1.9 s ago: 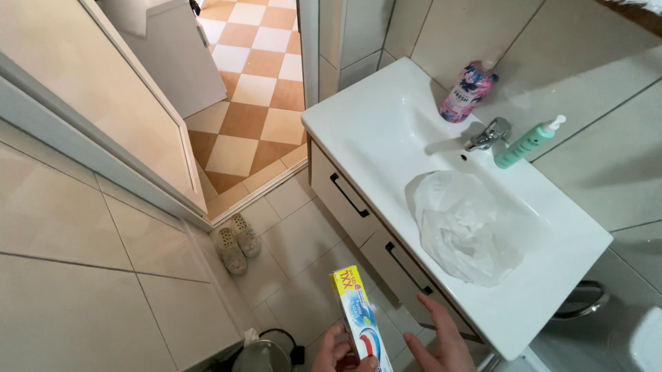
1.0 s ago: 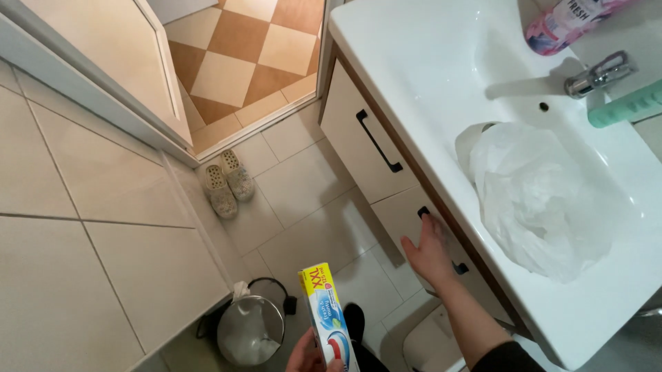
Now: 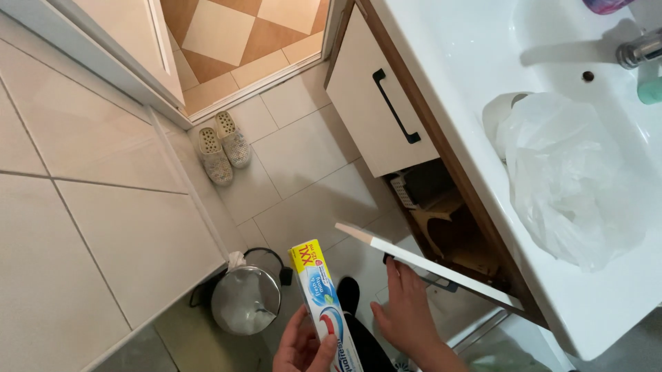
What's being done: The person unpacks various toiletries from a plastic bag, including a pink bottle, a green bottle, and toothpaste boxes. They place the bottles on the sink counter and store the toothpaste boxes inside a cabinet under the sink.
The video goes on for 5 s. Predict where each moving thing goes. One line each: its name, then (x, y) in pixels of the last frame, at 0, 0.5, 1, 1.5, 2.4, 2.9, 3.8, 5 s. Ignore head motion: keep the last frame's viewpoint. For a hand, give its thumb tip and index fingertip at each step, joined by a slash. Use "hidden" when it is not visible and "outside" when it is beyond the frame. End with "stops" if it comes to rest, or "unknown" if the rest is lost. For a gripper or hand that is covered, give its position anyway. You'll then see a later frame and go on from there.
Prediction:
blue Aquafresh toothpaste pack: (326, 308) (329, 307) (325, 307) (313, 301) (288, 277) (264, 267) (343, 188) (424, 195)
white right-hinged cabinet door: (426, 269) (425, 288) (406, 291) stops
white left-hinged cabinet door: (380, 101) (380, 101) (380, 101) (380, 101) (327, 115) (305, 98) (283, 82) (283, 82)
gray plastic basket of toiletries: hidden hidden hidden hidden (399, 150) (399, 150) (399, 150) (412, 171)
left hand: (334, 334)/(309, 308) (334, 330)/(312, 302) (329, 329)/(309, 302) (320, 325)/(297, 299) (292, 294)/(274, 277) (268, 281)/(253, 269) (337, 196)/(328, 182) (397, 179)/(394, 181)
right hand: (371, 304)/(390, 259) (383, 365)/(384, 313) (405, 277)/(405, 254) (393, 183)/(432, 170) (295, 217)/(326, 179) (241, 187)/(265, 154) (351, 218)/(343, 212) (421, 220)/(412, 216)

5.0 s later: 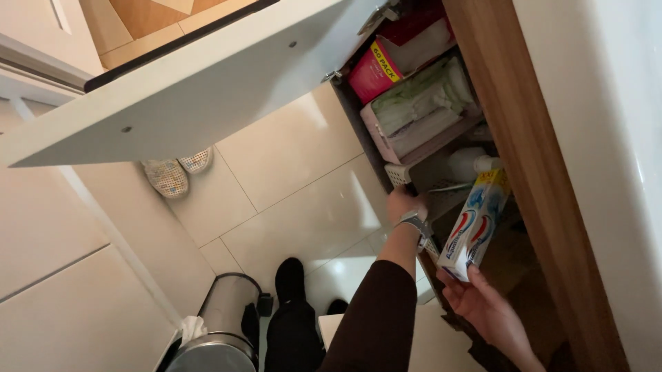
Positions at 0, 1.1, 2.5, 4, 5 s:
blue Aquafresh toothpaste pack: (474, 224) (374, 315) (300, 321) (423, 177) (453, 157)
gray plastic basket of toiletries: (445, 181) (360, 249) (357, 308) (438, 194) (434, 189)
left hand: (422, 192)/(416, 194) (313, 313)/(306, 314) outside (409, 212)/(400, 219) (403, 258)/(394, 234)
right hand: (473, 266)/(453, 255) outside/(367, 345) outside/(276, 347) (443, 308)/(439, 284) (474, 309)/(466, 281)

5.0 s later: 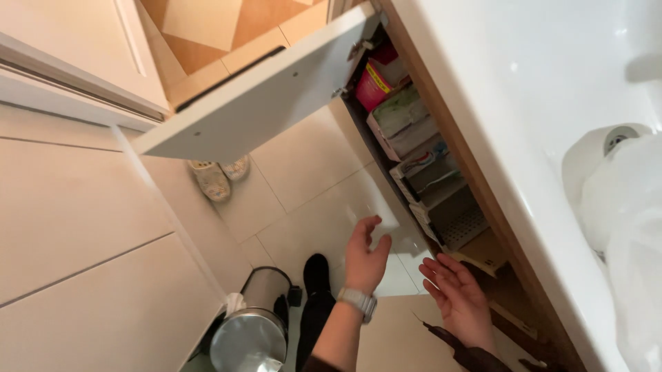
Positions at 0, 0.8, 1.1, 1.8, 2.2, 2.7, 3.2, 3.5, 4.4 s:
left hand: (386, 237)/(381, 220) outside unknown
right hand: (439, 274)/(438, 256) outside outside unknown

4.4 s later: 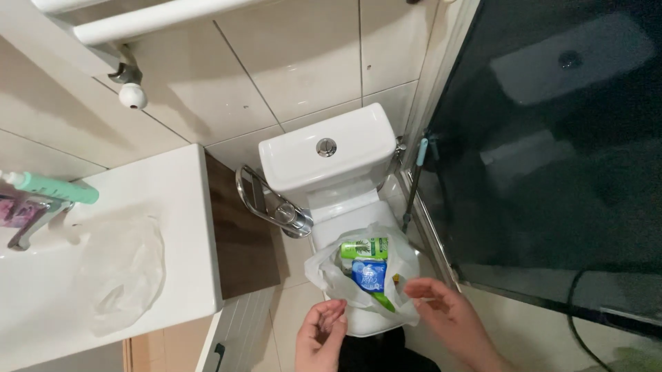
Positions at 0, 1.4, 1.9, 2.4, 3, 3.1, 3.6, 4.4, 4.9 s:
green Aquafresh toothpaste pack: hidden hidden (386, 270) (386, 271) (393, 274) (394, 274) (397, 301) (400, 346) (390, 359)
white plastic shopping bag with toiletries: (364, 274) (375, 266) (381, 264) (378, 277) stops
left hand: (344, 317)/(342, 303) (368, 275)/(368, 273) (367, 267)/(367, 266) (363, 264)/(352, 255) (367, 281)/(348, 269) (367, 283)/(346, 267) (343, 310)/(324, 290) outside/(280, 350) outside
right hand: (416, 299)/(405, 288) (397, 257)/(400, 261) (404, 251)/(405, 246) (415, 274)/(420, 267) (440, 269)/(440, 264) (443, 268)/(443, 261) (479, 288)/(467, 264) (513, 329)/(496, 275) (504, 329)/(486, 271)

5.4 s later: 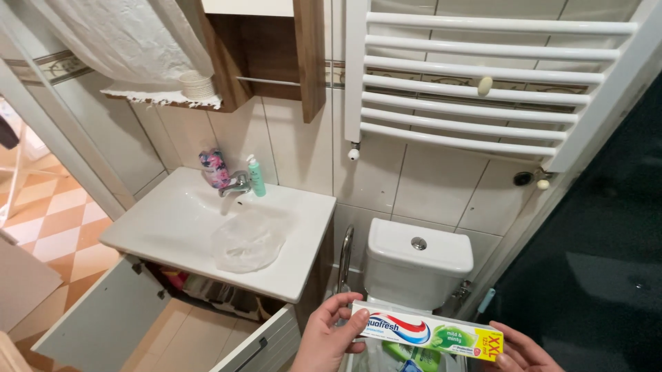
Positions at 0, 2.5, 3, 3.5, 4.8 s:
green Aquafresh toothpaste pack: (426, 332) (208, 321) (137, 324) (134, 325) (235, 304)
left hand: (364, 311)/(363, 298) (109, 334)/(121, 327) (89, 328)/(102, 327) (109, 309)/(120, 313) (209, 286)/(214, 294)
right hand: (496, 355)/(493, 323) (281, 306)/(277, 289) unknown

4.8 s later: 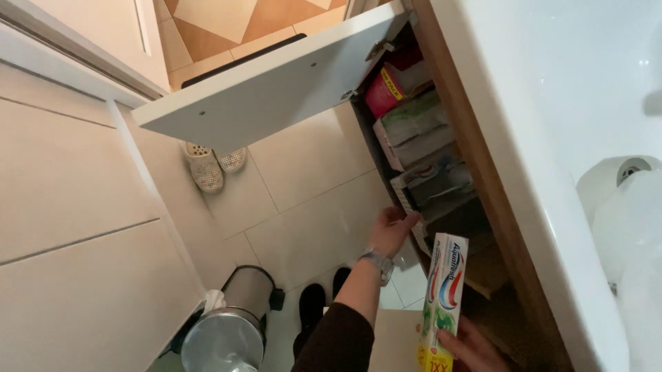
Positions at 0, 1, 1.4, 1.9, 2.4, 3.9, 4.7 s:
blue Aquafresh toothpaste pack: (429, 172) (425, 182) (398, 197) (319, 236) (263, 265) hidden hidden
green Aquafresh toothpaste pack: (444, 302) (444, 300) (442, 302) (387, 307) (270, 335) (263, 270) (319, 250)
gray plastic basket of toiletries: (437, 186) (430, 200) (412, 211) (343, 245) (293, 255) (309, 263) (338, 261)
left hand: (417, 213)/(399, 210) (407, 213)/(383, 196) (375, 233)/(354, 217) (307, 289)/(292, 264) (281, 330)/(260, 321) (288, 330)/(271, 311) (306, 315)/(284, 287)
right hand: (442, 328)/(438, 309) (437, 321)/(433, 310) (437, 331)/(435, 307) (387, 339)/(387, 314) (265, 368)/(268, 350) (248, 299)/(252, 293) (383, 319)/(385, 291)

